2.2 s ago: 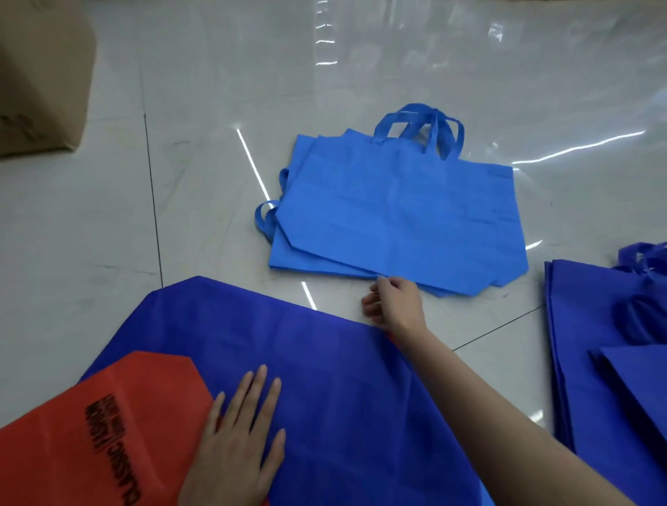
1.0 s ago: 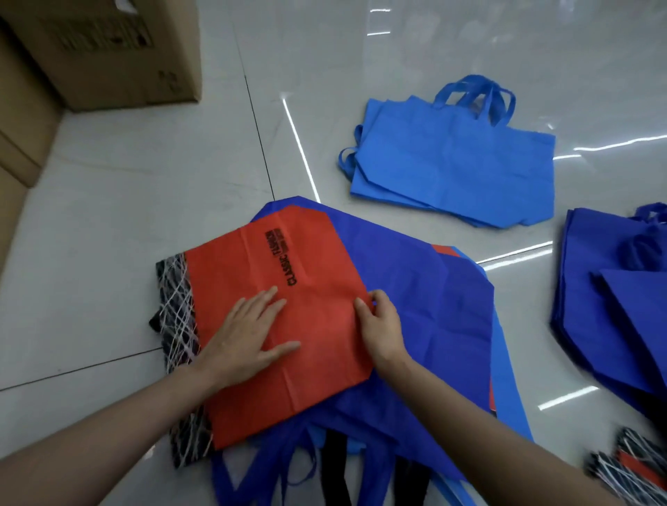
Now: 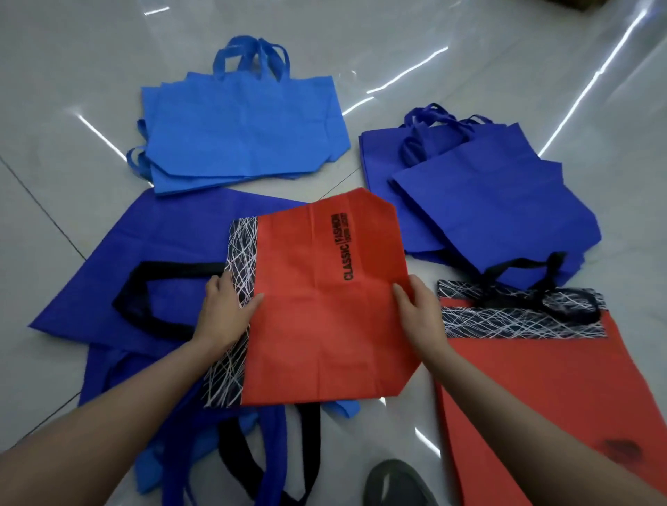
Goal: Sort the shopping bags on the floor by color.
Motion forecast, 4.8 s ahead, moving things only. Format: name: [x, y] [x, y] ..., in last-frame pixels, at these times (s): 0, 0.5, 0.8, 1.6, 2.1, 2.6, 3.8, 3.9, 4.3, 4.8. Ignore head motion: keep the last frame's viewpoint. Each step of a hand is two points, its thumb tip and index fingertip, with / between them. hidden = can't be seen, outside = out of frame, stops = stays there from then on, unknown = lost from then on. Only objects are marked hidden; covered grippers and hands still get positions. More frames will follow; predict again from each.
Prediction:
red tote bag with black handles: [313, 308] [483, 410] [486, 409] [519, 340] stops
bunch of dark blue tote bags: [156, 271] [156, 271] [156, 271] [198, 309] [196, 311] [210, 319] [244, 200] [213, 159] [169, 59] [223, 257]
left hand: [266, 291]/[226, 268] [448, 305]/[430, 285] [459, 332]/[456, 306] [236, 294]/[233, 312] [229, 299]/[221, 322] [310, 326]/[302, 318] [186, 30]/[190, 40] outside outside [129, 311]/[119, 313]
right hand: [397, 286]/[398, 297] [590, 487]/[625, 498] [455, 390]/[451, 359] [320, 292]/[315, 295] [325, 259]/[328, 266] [312, 265]/[312, 261] [307, 90]/[318, 77] [315, 49]/[335, 10] [333, 160]/[337, 163] [306, 291]/[328, 274]

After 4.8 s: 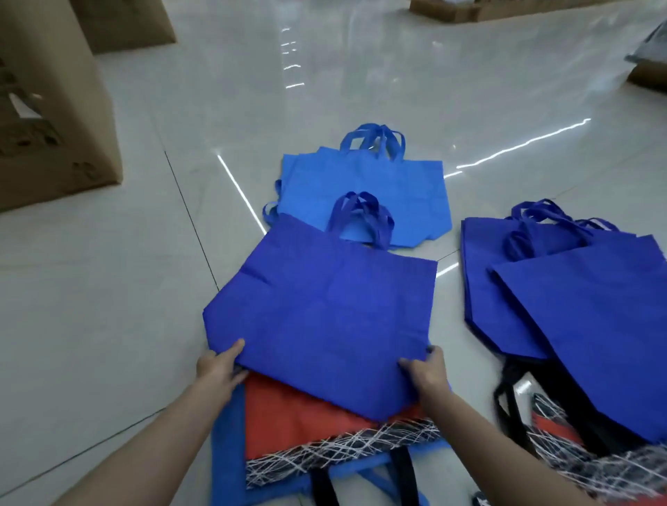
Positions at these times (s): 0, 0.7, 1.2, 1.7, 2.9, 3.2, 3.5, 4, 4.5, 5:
bunch of dark blue tote bags: [328, 313] [390, 297] [624, 286] [621, 312] [575, 283] [584, 285] stops
red tote bag with black handles: [307, 423] [307, 423] [307, 423] [307, 423] [307, 423] [307, 423] [325, 384] [398, 314] [433, 351] [517, 348]
left hand: [242, 337]/[232, 334] [298, 319]/[294, 306] [546, 311]/[525, 297] [456, 317]/[457, 316] [430, 304]/[427, 295] [339, 303]/[328, 289] [323, 309]/[312, 290] [345, 282]/[324, 286] [418, 265]/[431, 267] [443, 310]/[427, 273]
right hand: [391, 362]/[413, 350] [495, 322]/[506, 300] outside [497, 327]/[524, 291] [481, 275]/[503, 280] [406, 303]/[411, 301] [394, 337]/[403, 333] [485, 324]/[489, 318] [512, 303]/[561, 263] [622, 360]/[612, 343]

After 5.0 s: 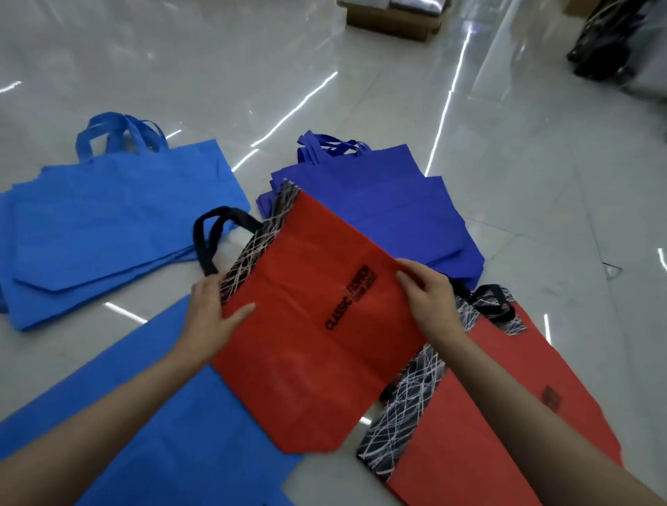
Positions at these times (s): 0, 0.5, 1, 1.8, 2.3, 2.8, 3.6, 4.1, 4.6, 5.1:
red tote bag with black handles: [313, 318] [509, 401] [516, 393] [277, 374] stops
light blue tote bag: [156, 438] [156, 438] [156, 438] [131, 484] [112, 500] [126, 442] [130, 414] stops
bunch of light blue tote bags: [120, 214] [120, 214] [120, 214] [120, 214] [120, 214] [120, 214] [120, 214] [86, 211] [104, 319] [161, 394]
left hand: [257, 305]/[228, 274] [388, 370]/[368, 354] [335, 408]/[332, 386] [72, 480]/[2, 490] [109, 447]/[119, 385] [140, 407]/[110, 376] [112, 388]/[107, 365] [117, 390]/[113, 364] outside [35, 496]/outside
right hand: [397, 270]/[388, 260] [615, 391]/[641, 380] [381, 445]/[383, 397] [258, 364]/[253, 367] [172, 357]/[190, 325] [234, 382]/[246, 398] [154, 263]/[134, 256] [129, 230]/[116, 229] [152, 381]/[120, 384] [184, 426]/[193, 404]

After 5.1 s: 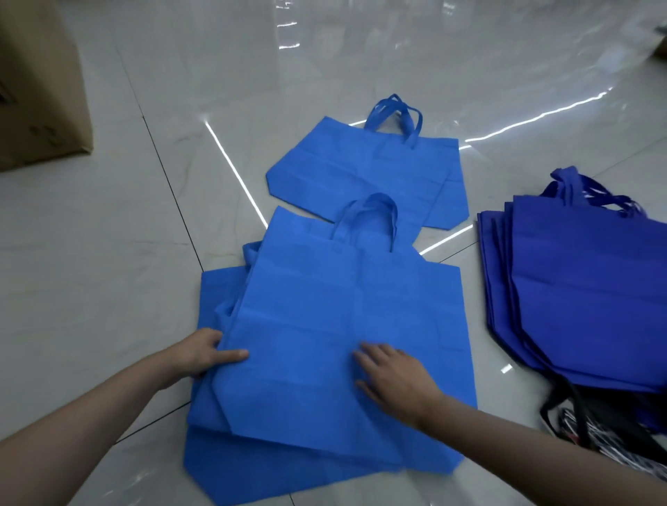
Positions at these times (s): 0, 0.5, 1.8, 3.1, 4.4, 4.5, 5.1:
bunch of light blue tote bags: [349, 339] [332, 354] [324, 353] [221, 296] stops
light blue tote bag: [360, 177] [360, 177] [360, 177] [364, 153] [348, 337] stops
light blue tote bag: [450, 203] [450, 203] [450, 203] [450, 203] [450, 203] [388, 171] [376, 146]
left hand: [258, 354]/[244, 357] [209, 329]/[197, 349] [273, 264]/[288, 246] [339, 289]/[334, 259] [362, 285]/[360, 265] stops
right hand: [357, 378]/[362, 363] [429, 325]/[472, 312] [391, 274]/[408, 261] [410, 204]/[405, 208] [407, 224]/[408, 221] [412, 231]/[411, 228] [426, 170]/[424, 173]

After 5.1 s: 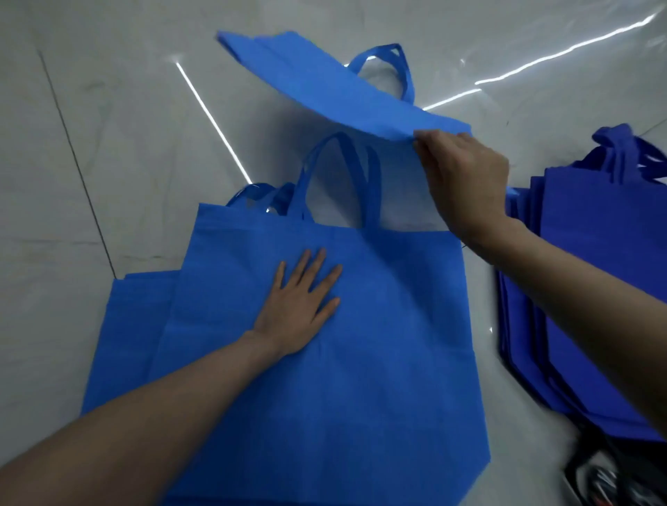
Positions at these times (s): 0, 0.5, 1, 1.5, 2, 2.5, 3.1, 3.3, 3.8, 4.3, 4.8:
bunch of dark blue tote bags: [610, 261] [610, 261] [610, 261] [610, 261] [610, 261] [610, 261] [610, 261] [610, 261] [610, 261] [610, 261] [613, 290]
light blue tote bag: [349, 99] [323, 483] [276, 423] outside outside [194, 328] [173, 290] [160, 300] [492, 270] stops
stack of dark blue tote bags: [519, 313] [519, 313] [519, 313] [519, 313] [519, 313] [519, 313] [519, 313] [519, 313] [519, 313] [519, 313] [564, 400]
left hand: [334, 298]/[336, 265] [264, 441]/[274, 412] [189, 328]/[137, 333] [117, 430]/[58, 422] [117, 407]/[99, 388] [111, 331]/[88, 340] [116, 312]/[31, 308] [259, 369]/[261, 304] [366, 332]/[359, 300] [601, 291]/[531, 247] [571, 257]/[511, 233]
right hand: [429, 137]/[426, 142] outside/[382, 502] [425, 341]/[442, 343] [406, 392]/[439, 374] [381, 392]/[375, 319] [349, 300]/[381, 293] [328, 301]/[367, 272] [297, 367]/[295, 327] [401, 354]/[405, 318] outside outside

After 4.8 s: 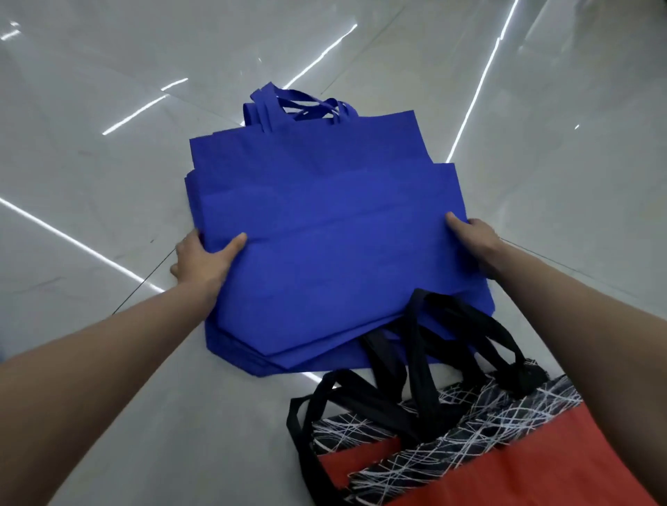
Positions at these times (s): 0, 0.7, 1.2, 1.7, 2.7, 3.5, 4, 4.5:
bunch of dark blue tote bags: [328, 235] [171, 258] [152, 267] [160, 265] [147, 237] [178, 226] [181, 239] [184, 239]
stack of dark blue tote bags: [313, 360] [217, 375] [218, 369] stops
left hand: [249, 229]/[210, 227] [112, 274]/[41, 228] [215, 392]/[218, 325] [135, 383]/[142, 319] [67, 382]/[113, 329] [96, 242]/[56, 242] [102, 267]/[57, 272] [42, 298]/[6, 288]
right hand: [444, 212]/[450, 227] [337, 273]/[366, 257] [411, 337]/[422, 363] [235, 387]/[232, 315] [283, 326]/[302, 333] [294, 204]/[335, 196] [302, 257]/[322, 243] [177, 401]/[174, 347]

